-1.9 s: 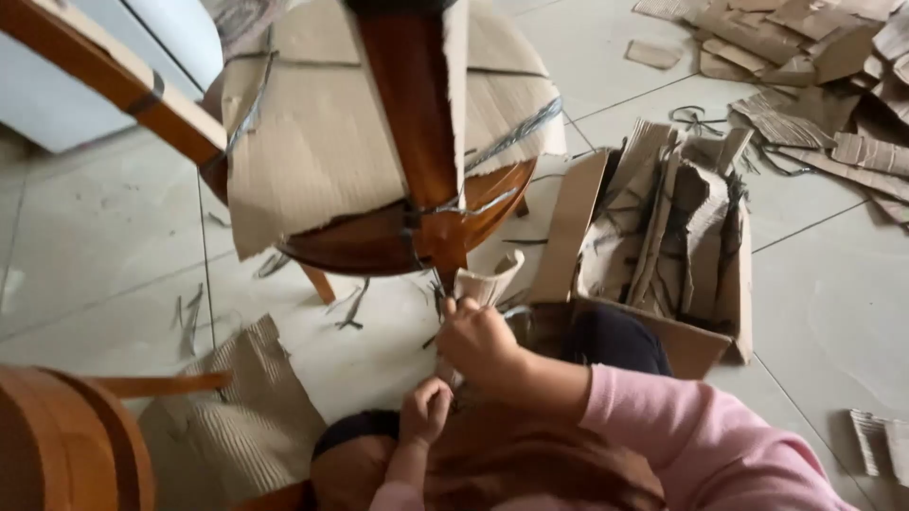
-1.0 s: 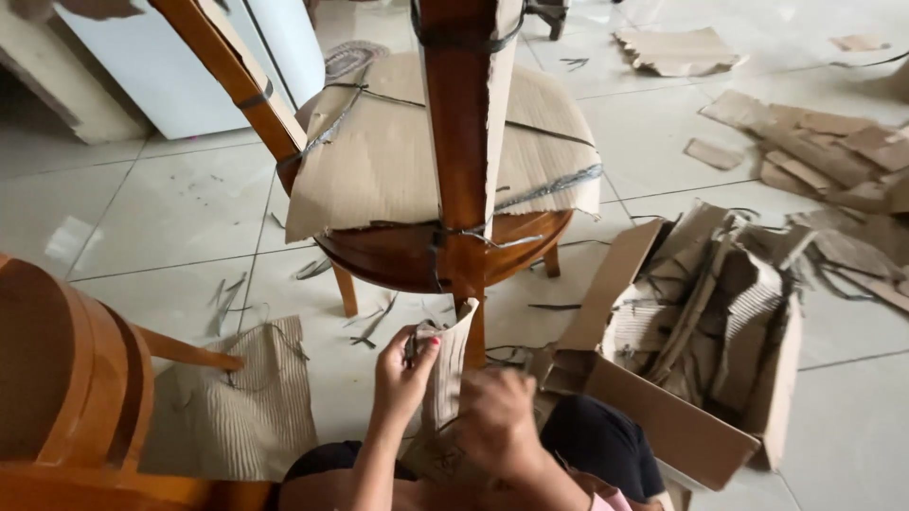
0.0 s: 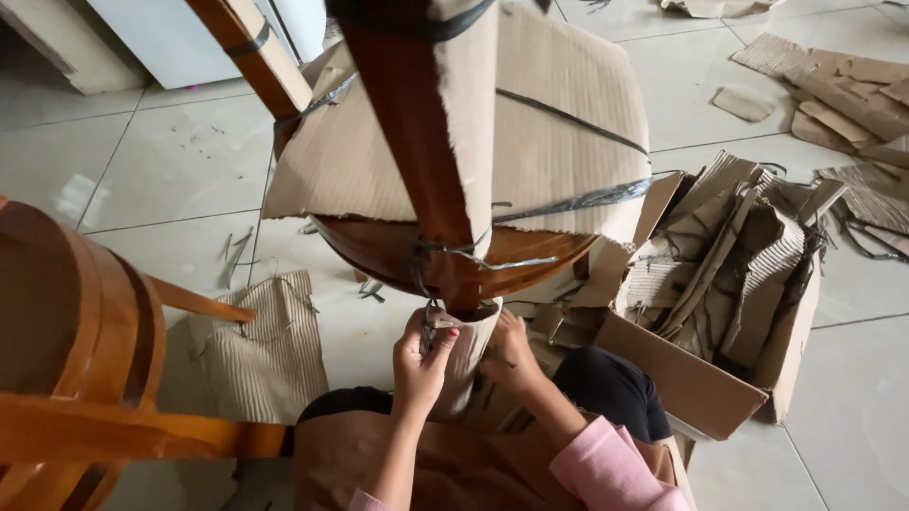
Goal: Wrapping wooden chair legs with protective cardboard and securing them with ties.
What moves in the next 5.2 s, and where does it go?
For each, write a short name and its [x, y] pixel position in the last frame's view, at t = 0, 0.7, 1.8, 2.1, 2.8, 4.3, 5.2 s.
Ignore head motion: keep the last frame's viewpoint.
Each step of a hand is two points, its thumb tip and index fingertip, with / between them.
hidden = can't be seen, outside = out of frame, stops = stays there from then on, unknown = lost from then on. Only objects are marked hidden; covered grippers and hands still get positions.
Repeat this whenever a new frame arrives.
wooden chair with cardboard-covered seat: [452, 185] [434, 233] stops
grey plastic tie: [428, 326] [390, 335] [469, 337] [522, 333] [488, 343] [484, 335] [529, 365]
left hand: [458, 328]/[456, 324] [419, 342]/[418, 339] [486, 339]/[458, 321] [478, 350]/[414, 311] [493, 368]/[484, 381] [417, 358]/[422, 354] [430, 344]/[434, 351]
right hand: [480, 361]/[471, 325] [470, 360]/[471, 353] [471, 324]/[480, 317] [524, 353]/[524, 317] [477, 364]/[482, 338] [551, 327]/[543, 321] [505, 337]/[497, 322]

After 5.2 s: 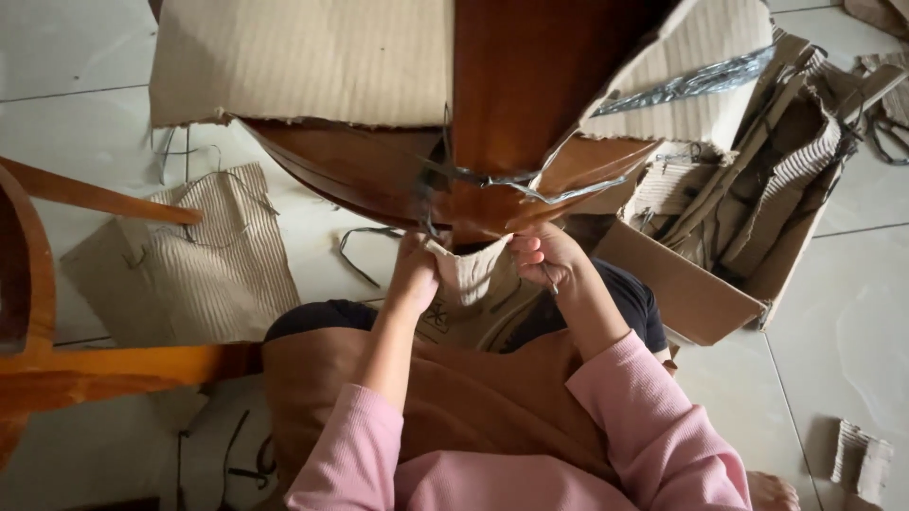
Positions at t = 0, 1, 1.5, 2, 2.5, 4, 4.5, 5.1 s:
corrugated cardboard strip: [469, 270] [468, 243] stops
grey plastic tie: [545, 270] [437, 272] [470, 277] [495, 262] [475, 270] [471, 263] [471, 268] [479, 249]
left hand: [436, 247]/[441, 256] [443, 295]/[440, 296] [487, 285]/[484, 285] [483, 268]/[511, 270] [473, 258]/[493, 253] [428, 256]/[416, 247] [467, 279]/[468, 281] [458, 269]/[463, 281]
right hand: [517, 236]/[506, 218] [455, 258]/[507, 254] [492, 266]/[496, 264] [485, 309]/[501, 298] [494, 270]/[480, 269] [489, 272]/[480, 279] [495, 270]/[488, 262] [513, 208]/[515, 221]

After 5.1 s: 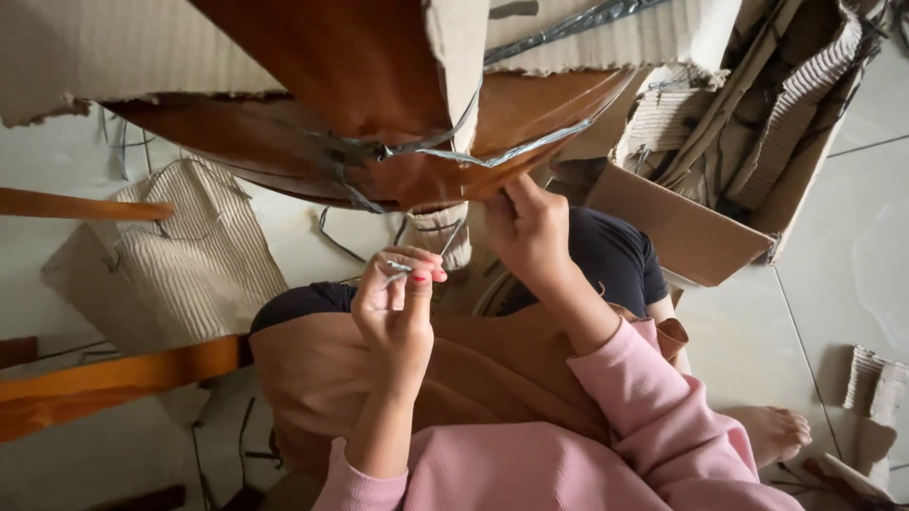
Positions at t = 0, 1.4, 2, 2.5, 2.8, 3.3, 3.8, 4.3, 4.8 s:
grey plastic tie: [452, 238] [435, 253] [462, 247] [438, 256] [436, 257] [438, 241] [439, 235] [456, 236] [462, 246]
left hand: [426, 265]/[436, 276] [475, 235]/[467, 231] [478, 234]/[470, 235] [457, 240]/[468, 240] [449, 238]/[469, 243] [460, 227]/[464, 230] [444, 228]/[456, 229] [463, 270]/[450, 250] [472, 244]/[457, 242]
right hand: [488, 188]/[491, 202] [474, 228]/[470, 233] [501, 267]/[502, 274] [462, 269]/[467, 267] [488, 242]/[477, 245] [492, 235]/[479, 237] [479, 231]/[475, 231] [468, 229]/[464, 239] [477, 224]/[466, 244]

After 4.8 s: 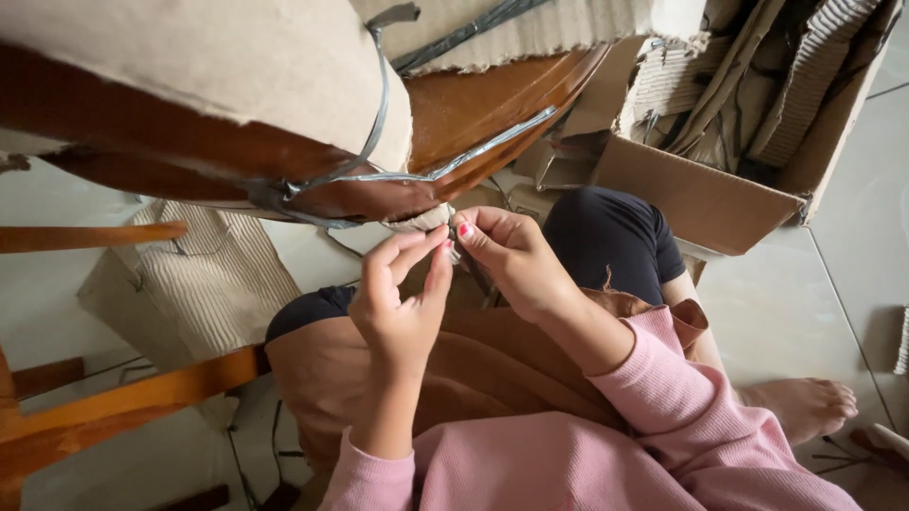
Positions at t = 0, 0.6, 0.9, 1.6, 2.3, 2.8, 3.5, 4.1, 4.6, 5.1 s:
thin dark plastic tie: hidden hidden hidden hidden [504, 205] [519, 219] [523, 259] [476, 268] [438, 229] [413, 246]
left hand: [444, 239]/[424, 239] [440, 228]/[436, 224] [436, 233]/[433, 256] [413, 248]/[417, 263] [434, 267]/[435, 297] [513, 271]/[530, 238] [513, 273]/[519, 264] [420, 280]/[415, 275] [384, 242]/[375, 215] [401, 257]/[408, 258]
right hand: [449, 216]/[441, 238] [454, 237]/[442, 233] [457, 250]/[449, 238] [461, 200]/[462, 219] [574, 178]/[589, 169] [563, 262]/[564, 246] [528, 255]/[515, 214] [531, 254]/[529, 245] [478, 191]/[478, 182] [451, 213]/[463, 210]

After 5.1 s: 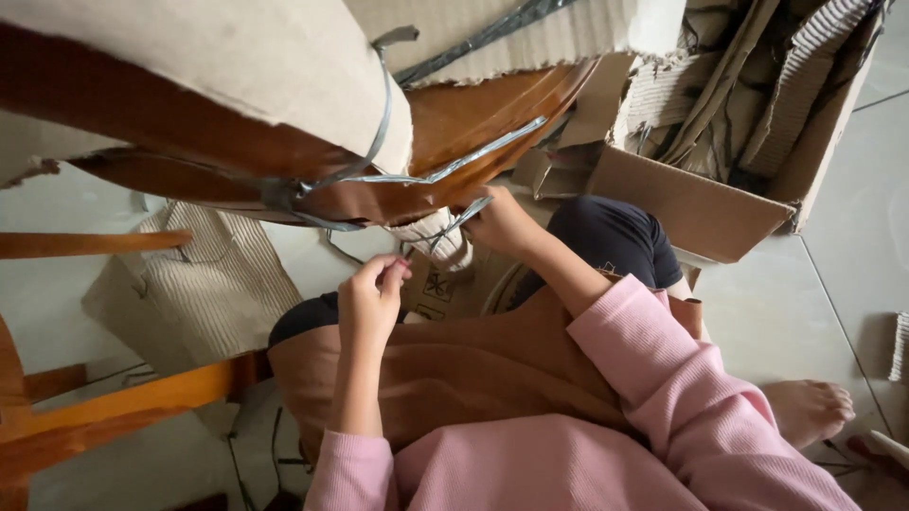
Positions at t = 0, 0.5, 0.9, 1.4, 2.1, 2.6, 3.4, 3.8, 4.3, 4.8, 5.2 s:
thin dark plastic tie: [412, 255] [464, 267] [470, 270] [460, 263] [456, 270] [459, 269] [456, 264] [472, 249] [458, 256] [468, 248] [472, 237]
left hand: [400, 265]/[407, 266] [461, 283]/[459, 283] [460, 272]/[474, 266] [448, 270]/[466, 272] [448, 282]/[463, 291] [443, 278]/[452, 289] [403, 286]/[399, 283] [460, 261]/[471, 264] [442, 266]/[459, 273] [447, 259]/[460, 258] [467, 255]/[471, 248]
right hand: [448, 224]/[460, 221] [487, 256]/[485, 260] [472, 292]/[466, 291] [468, 269]/[463, 268] [463, 275]/[456, 274] [466, 259]/[460, 284] [478, 215]/[486, 223] [495, 251]/[487, 261] [476, 234]/[493, 232] [483, 218]/[479, 229] [481, 214]/[484, 228]

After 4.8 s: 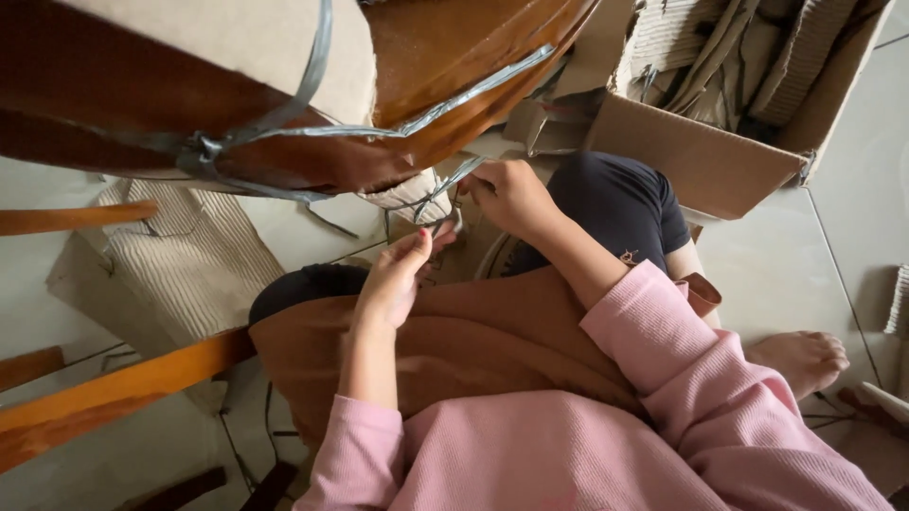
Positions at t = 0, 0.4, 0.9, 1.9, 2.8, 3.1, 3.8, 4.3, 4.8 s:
left hand: [432, 226]/[446, 224] [453, 221]/[459, 212] [465, 219]/[453, 214] [462, 226]/[457, 223] [456, 222]/[457, 223] [460, 229]/[456, 223] [461, 232]/[455, 222] [455, 234]/[450, 231] [438, 231]/[435, 230]
right hand: [471, 180]/[466, 192] [468, 175]/[472, 191] [484, 209]/[487, 205] [466, 219]/[465, 206] [468, 225]/[460, 214] [462, 218]/[460, 208] [461, 213]/[456, 198] [466, 216]/[456, 203] [445, 176]/[448, 190]

